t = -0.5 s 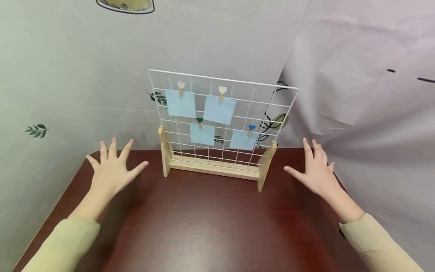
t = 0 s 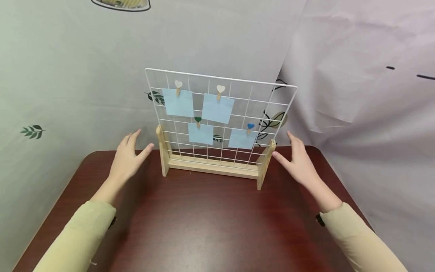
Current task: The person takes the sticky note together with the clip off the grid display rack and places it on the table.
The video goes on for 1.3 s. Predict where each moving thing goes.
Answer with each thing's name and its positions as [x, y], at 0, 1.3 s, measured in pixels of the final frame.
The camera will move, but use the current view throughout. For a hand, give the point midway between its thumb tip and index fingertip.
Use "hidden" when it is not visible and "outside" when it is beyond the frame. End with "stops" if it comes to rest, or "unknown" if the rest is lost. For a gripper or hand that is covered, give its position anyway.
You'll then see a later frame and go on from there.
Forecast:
left hand: [140, 137] [156, 138]
right hand: [280, 142] [268, 147]

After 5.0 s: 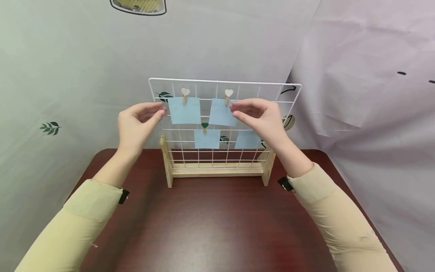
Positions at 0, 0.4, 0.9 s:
right hand: [230, 109] [202, 98] [186, 90]

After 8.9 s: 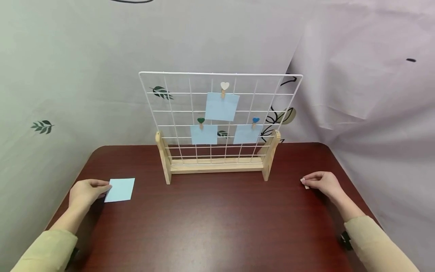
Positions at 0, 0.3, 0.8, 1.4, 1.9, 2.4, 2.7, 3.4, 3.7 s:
light blue sticky note: [120, 190] [116, 193] [113, 194] [111, 193] [111, 193] [111, 193] [111, 193] [111, 193] hidden
left hand: [100, 189] [95, 191] [92, 190] [104, 166] [113, 149] [130, 140] [141, 133] [166, 120] [175, 117]
right hand: [302, 182] [303, 183] [304, 177] [300, 157] [294, 143] [283, 135] [273, 130] [248, 116] [241, 109]

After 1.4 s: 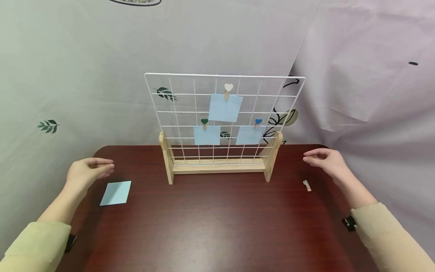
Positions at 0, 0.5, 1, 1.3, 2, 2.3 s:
left hand: [108, 166] [117, 149] [135, 140] [145, 133] [171, 120] [179, 117]
right hand: [302, 158] [296, 145] [286, 136] [275, 131] [251, 117] [244, 110]

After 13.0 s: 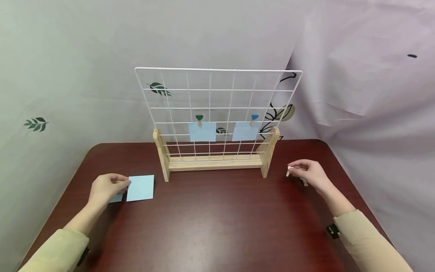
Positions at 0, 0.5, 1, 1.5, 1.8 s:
wooden clip with white heart: [289, 171] [291, 177] [293, 178] stops
right hand: [288, 169] [289, 175] [291, 177] stops

